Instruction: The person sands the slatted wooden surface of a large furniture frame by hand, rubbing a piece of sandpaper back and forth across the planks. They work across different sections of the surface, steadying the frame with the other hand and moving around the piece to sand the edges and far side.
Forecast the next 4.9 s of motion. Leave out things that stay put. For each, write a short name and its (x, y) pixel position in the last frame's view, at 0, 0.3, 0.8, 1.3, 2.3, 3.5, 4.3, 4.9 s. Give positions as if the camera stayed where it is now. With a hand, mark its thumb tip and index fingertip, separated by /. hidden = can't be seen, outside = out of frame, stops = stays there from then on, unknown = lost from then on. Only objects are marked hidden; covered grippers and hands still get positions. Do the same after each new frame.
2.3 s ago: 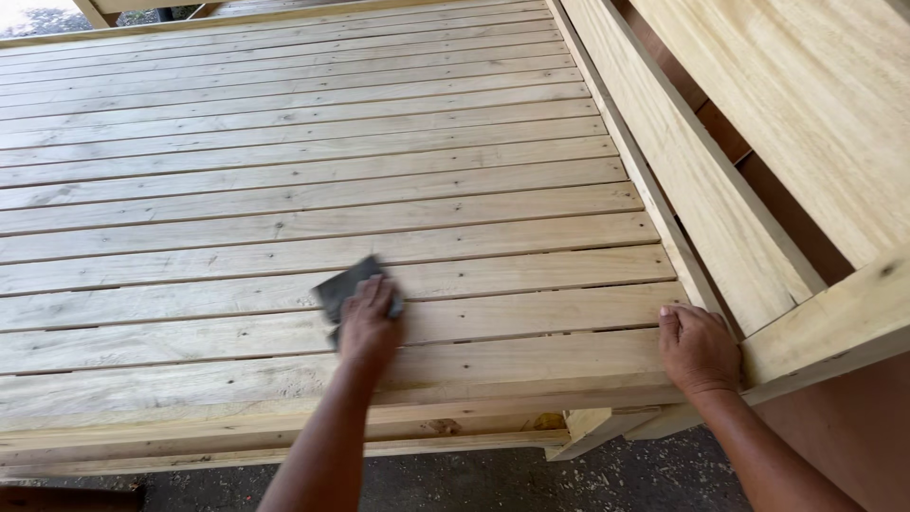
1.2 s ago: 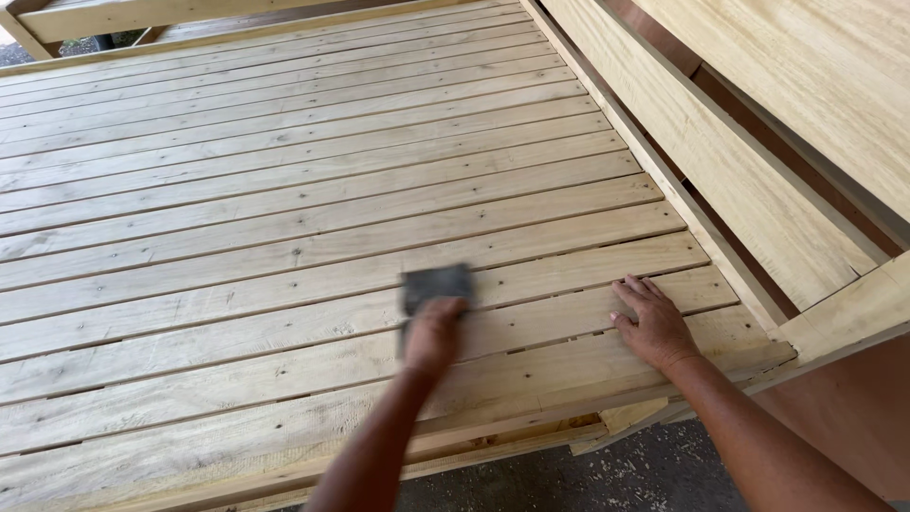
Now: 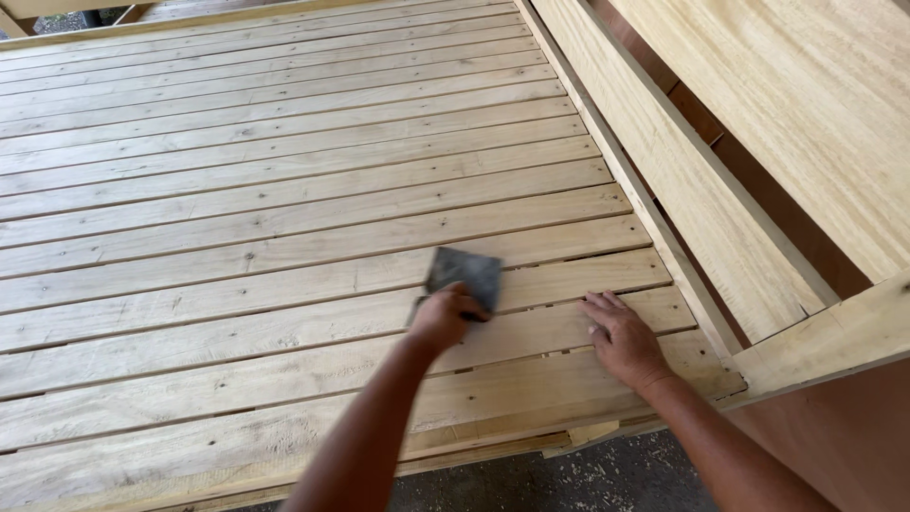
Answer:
dark gray sandpaper sheet: (461, 284) (446, 286) (452, 288) (620, 265) (385, 298) (377, 302) (428, 287) (372, 320)
left hand: (456, 315)/(487, 314) (455, 317)/(473, 318) (461, 320)/(478, 315) (641, 296)/(649, 292) (397, 338)/(412, 329) (387, 340)/(404, 329) (455, 307)/(465, 299) (403, 340)/(408, 330)
right hand: (593, 326)/(584, 301) (619, 326)/(605, 301) (653, 308)/(647, 284) (667, 303)/(661, 282) (512, 323)/(529, 284) (510, 314)/(515, 282) (510, 312)/(519, 280) (515, 303)/(521, 275)

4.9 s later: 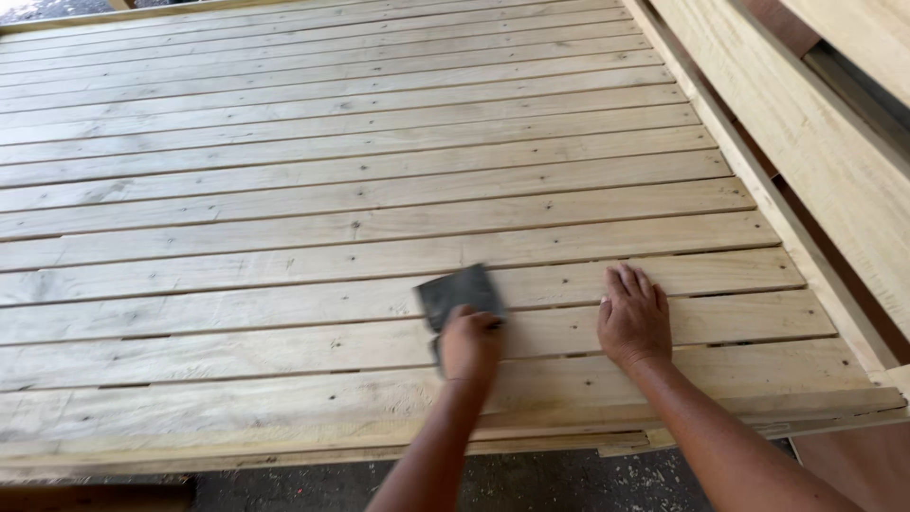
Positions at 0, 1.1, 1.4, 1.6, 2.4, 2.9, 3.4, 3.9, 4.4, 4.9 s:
dark gray sandpaper sheet: (459, 303) (366, 317) (363, 304) (377, 315) (382, 314) (392, 319) (362, 315) (352, 314) (345, 310) (367, 315)
left hand: (489, 325)/(494, 316) (399, 326)/(403, 319) (396, 323)/(401, 317) (398, 332)/(411, 323) (399, 332)/(415, 326) (412, 355)/(412, 347) (419, 320)/(405, 312) (384, 308)/(382, 298) (380, 306)/(387, 291) (400, 327)/(410, 318)
right hand: (606, 297)/(612, 268) (570, 307)/(572, 273) stops

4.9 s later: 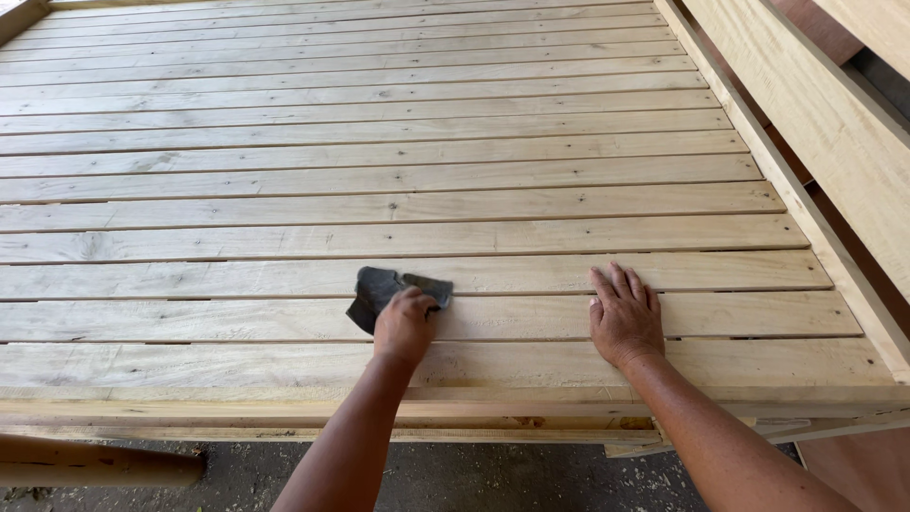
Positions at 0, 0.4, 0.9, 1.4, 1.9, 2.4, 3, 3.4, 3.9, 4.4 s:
dark gray sandpaper sheet: (395, 297) (390, 305) (375, 305) (377, 306) (392, 299) (390, 292) (401, 309) (401, 304) (428, 315) (438, 310)
left hand: (426, 312)/(437, 304) (417, 316)/(425, 309) (408, 315)/(415, 310) (414, 321)/(422, 310) (424, 316)/(433, 304) (423, 308)/(432, 297) (430, 314)/(441, 304) (433, 314)/(442, 303) (455, 319)/(466, 310) (467, 323)/(477, 317)

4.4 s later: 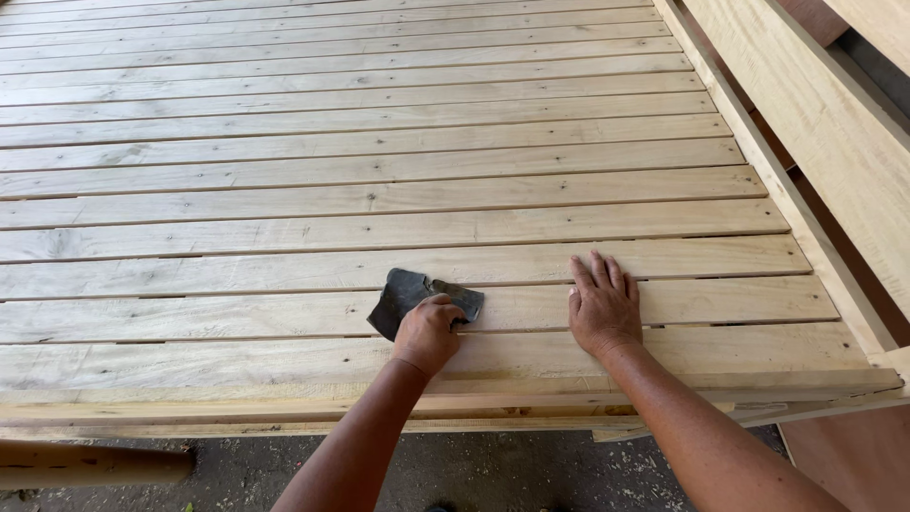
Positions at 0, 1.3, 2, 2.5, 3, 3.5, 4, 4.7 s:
dark gray sandpaper sheet: (421, 302) (430, 296) (413, 284) (411, 296) (421, 306) (436, 301) (431, 294) (428, 296)

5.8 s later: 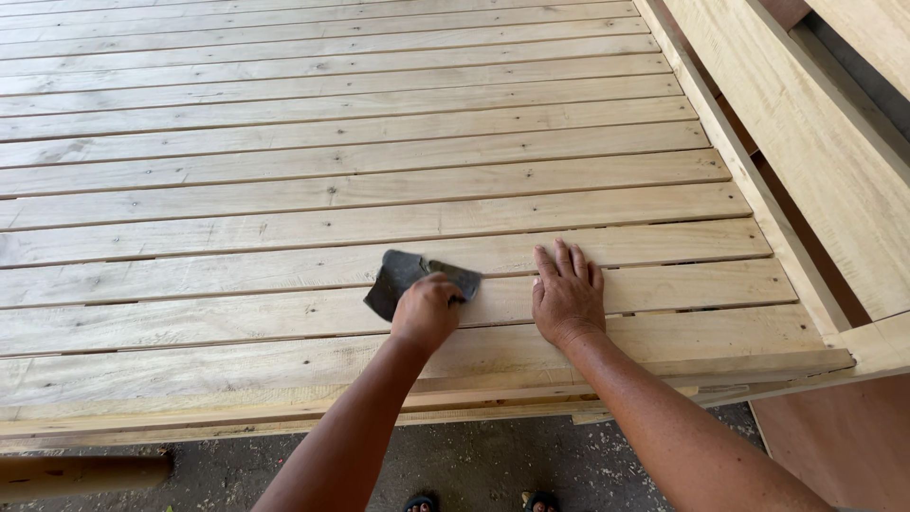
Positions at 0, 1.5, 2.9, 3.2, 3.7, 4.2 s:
dark gray sandpaper sheet: (418, 283) (407, 304) (381, 298) (340, 306) (385, 297) (398, 305)
left hand: (448, 309)/(461, 303) (442, 312)/(445, 308) (420, 304)/(420, 295) (385, 302)/(388, 298) (415, 308)/(423, 303) (421, 310)/(438, 301)

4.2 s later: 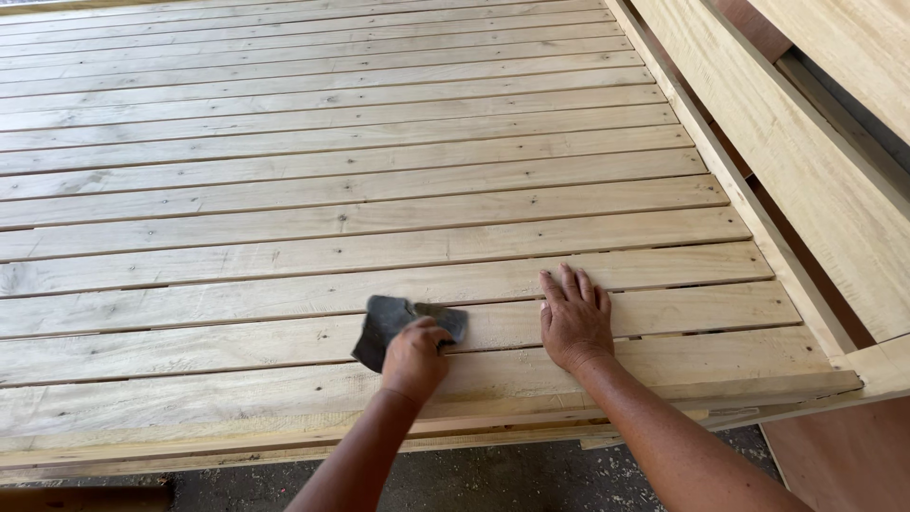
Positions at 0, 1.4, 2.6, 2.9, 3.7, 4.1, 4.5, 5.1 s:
dark gray sandpaper sheet: (405, 330) (461, 321) (462, 306) (416, 320) (266, 350) (310, 341) (270, 352) (261, 351)
left hand: (428, 335)/(444, 325) (489, 342)/(503, 333) (506, 322)/(513, 317) (454, 321)/(461, 314) (316, 336)/(323, 326) (346, 339)/(356, 331) (300, 347)/(314, 335) (299, 350)/(312, 339)
right hand: (546, 303)/(548, 270) (543, 304)/(544, 271) (546, 303)/(546, 271) (554, 302)/(548, 271) (575, 299)/(565, 268) (457, 317)/(445, 289) (444, 321)/(428, 291) (445, 320)/(430, 291)

